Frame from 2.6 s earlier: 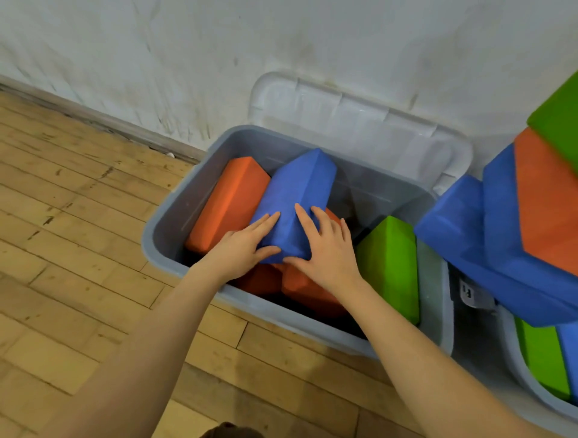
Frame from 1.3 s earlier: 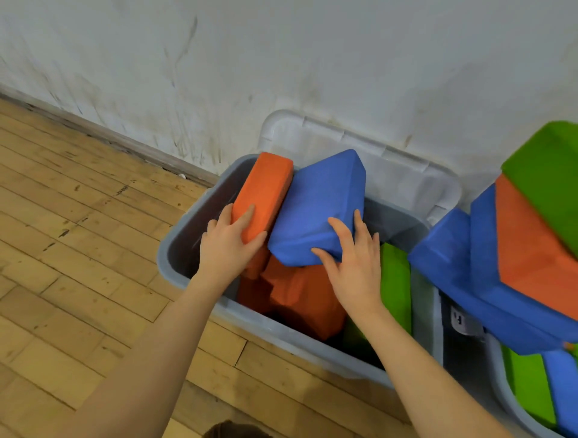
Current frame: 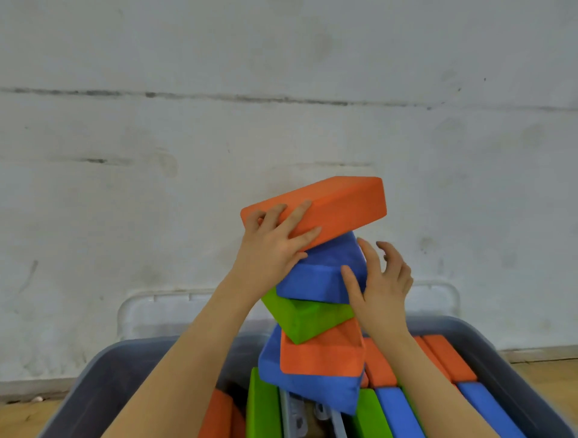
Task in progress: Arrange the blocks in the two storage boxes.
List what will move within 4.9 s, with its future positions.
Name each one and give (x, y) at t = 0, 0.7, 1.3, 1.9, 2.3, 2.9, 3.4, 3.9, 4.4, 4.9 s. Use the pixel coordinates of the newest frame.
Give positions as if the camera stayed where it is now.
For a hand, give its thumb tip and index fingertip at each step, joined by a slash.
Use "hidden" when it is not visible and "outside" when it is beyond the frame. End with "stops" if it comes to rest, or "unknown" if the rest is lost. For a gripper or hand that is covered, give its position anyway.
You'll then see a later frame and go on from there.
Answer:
orange foam block: (318, 211) (332, 221) (317, 231) (317, 231) hidden hidden hidden hidden hidden hidden
orange foam block: (217, 415) (217, 415) (217, 415) (217, 415) (192, 420) (182, 411) (199, 421) (192, 415) (181, 414) (179, 408)
left hand: (297, 258)/(310, 229) (317, 241)/(301, 206) (187, 255)/(187, 238) outside/(166, 417) outside/(170, 421) (158, 433)/(165, 403) (167, 397)/(177, 388) outside/(169, 423) (154, 434)/(156, 398) (147, 423)/(150, 397)
right hand: (346, 264)/(360, 240) (343, 242)/(343, 215) (225, 259)/(225, 239) (191, 437)/(190, 411) outside/(181, 417) outside/(173, 394) (187, 426)/(205, 382) (178, 419)/(188, 383) (163, 411)/(178, 379) (158, 409)/(175, 379)

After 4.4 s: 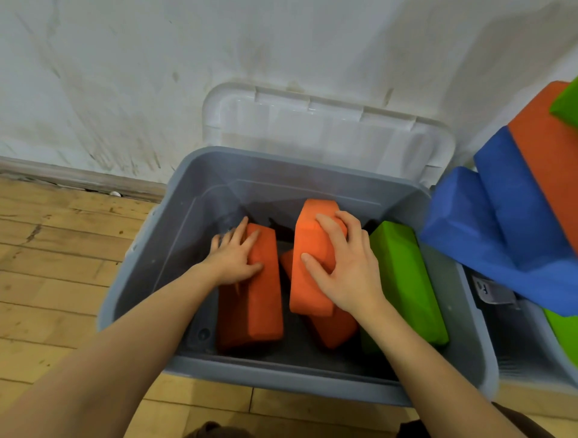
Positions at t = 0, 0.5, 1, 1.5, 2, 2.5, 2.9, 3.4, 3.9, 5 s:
orange foam block: (315, 257) (310, 248) (299, 249) (273, 253) (261, 228) (263, 226) (259, 207) (260, 213) (258, 211) (260, 216)
orange foam block: (251, 289) (245, 287) (240, 253) (218, 248) (215, 245) (216, 247) (208, 220) (217, 208) (214, 200) (216, 203)
green foam block: (408, 282) (408, 282) (408, 282) (408, 282) (408, 282) (408, 282) (408, 282) (408, 282) (408, 282) (389, 279)
left hand: (263, 263)/(258, 226) (258, 252)/(254, 224) (250, 248)/(250, 209) (233, 262)/(236, 227) (235, 248)/(235, 224) (238, 269)/(237, 209) (228, 249)/(228, 197) (230, 242)/(233, 197) (245, 227)/(237, 193) (355, 268)/(347, 241)
right hand: (305, 254)/(319, 217) (299, 249)/(314, 217) (295, 247)/(308, 215) (271, 224)/(276, 204) (250, 235)/(262, 211) (253, 246)/(265, 203) (256, 239)/(264, 194) (255, 243)/(261, 205) (248, 247)/(261, 198) (373, 291)/(387, 259)

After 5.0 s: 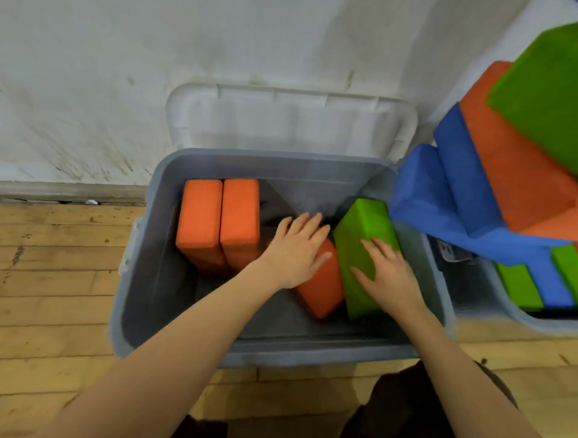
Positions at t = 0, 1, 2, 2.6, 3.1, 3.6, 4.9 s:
green foam block: (366, 253) (337, 271) (280, 264) (174, 276) (180, 271) (205, 290) (203, 296)
left hand: (332, 253)/(324, 227) (335, 269)/(331, 221) (299, 263)/(281, 209) (197, 285)/(167, 189) (205, 307)/(176, 246) (222, 232)/(196, 197) (215, 257)/(196, 221)
right hand: (352, 268)/(362, 237) (354, 246)/(345, 230) (306, 251)/(304, 211) (211, 235)/(201, 180) (208, 271)/(194, 242) (231, 221)/(221, 204) (218, 227)/(214, 203)

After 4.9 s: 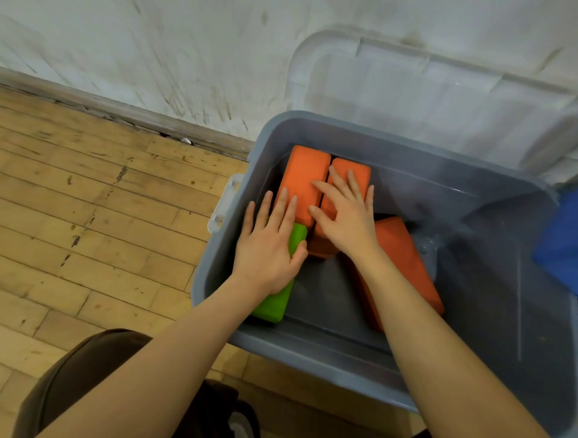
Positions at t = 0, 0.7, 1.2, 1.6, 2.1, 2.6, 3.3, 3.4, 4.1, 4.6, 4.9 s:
orange foam block: (399, 269) (394, 277) (396, 280) (396, 281) (394, 268) (382, 218) (386, 242) stops
left hand: (304, 240)/(293, 194) (360, 236)/(356, 207) (345, 227)/(347, 195) (382, 256)/(378, 220) (398, 285)/(385, 246) (354, 251)/(361, 215) (363, 234)/(364, 199) (374, 221)/(369, 190) unknown
right hand: (310, 206)/(313, 178) (366, 249)/(375, 230) (354, 254)/(363, 224) (394, 287)/(406, 254) (395, 289)/(420, 243) (373, 253)/(382, 221) (385, 245)/(394, 215) (414, 231)/(427, 199) unknown

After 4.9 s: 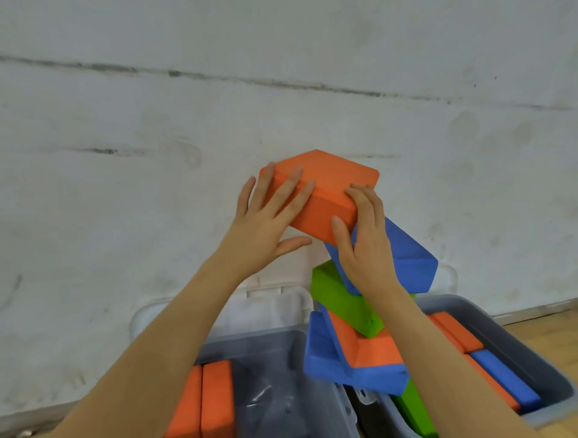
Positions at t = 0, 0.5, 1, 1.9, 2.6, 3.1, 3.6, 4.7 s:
blue foam block: (397, 259) (385, 252) (376, 250) (194, 371) outside outside outside outside
orange foam block: (318, 191) (282, 237) (291, 262) (119, 384) (140, 378) (188, 380) (169, 404) outside
left hand: (310, 235)/(306, 180) (288, 243)/(269, 223) (299, 262)/(280, 248) (133, 358)/(117, 354) (153, 369)/(145, 346) (196, 383)/(185, 363) (178, 414)/(166, 385) outside
right hand: (336, 215)/(345, 190) (340, 240)/(337, 220) (350, 286)/(348, 249) (179, 340)/(188, 318) (198, 389)/(198, 347) (232, 417)/(242, 377) outside/(232, 411) outside

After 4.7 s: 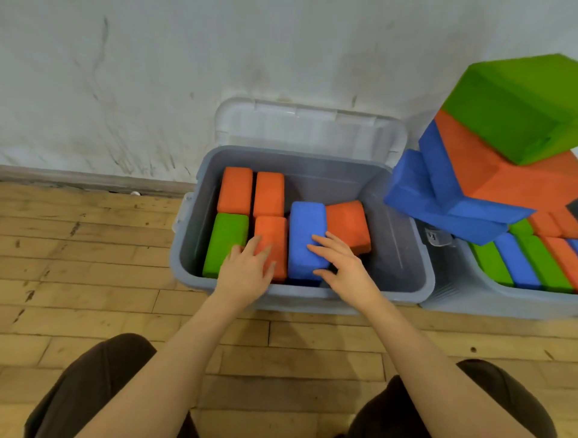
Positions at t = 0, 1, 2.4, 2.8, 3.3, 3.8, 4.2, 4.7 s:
blue foam block: (307, 239) (314, 233) (314, 235) (309, 228) (305, 227) (303, 231) (308, 236) (309, 229)
orange foam block: (348, 226) (348, 226) (327, 215) (308, 200) (302, 196) (310, 206) (321, 206) (329, 213)
left hand: (276, 263)/(267, 258) (301, 229)/(305, 209) (313, 226)/(299, 203) (307, 225)/(292, 201) (310, 230)/(289, 204) (314, 241)/(297, 214) (317, 248)/(309, 231) (316, 246)/(302, 229)
right hand: (317, 272)/(310, 246) (296, 250)/(318, 213) (339, 219)/(351, 199) (313, 210)/(312, 194) (305, 200)/(307, 190) (306, 201)/(313, 183) (325, 201)/(333, 183) (331, 212)/(336, 193)

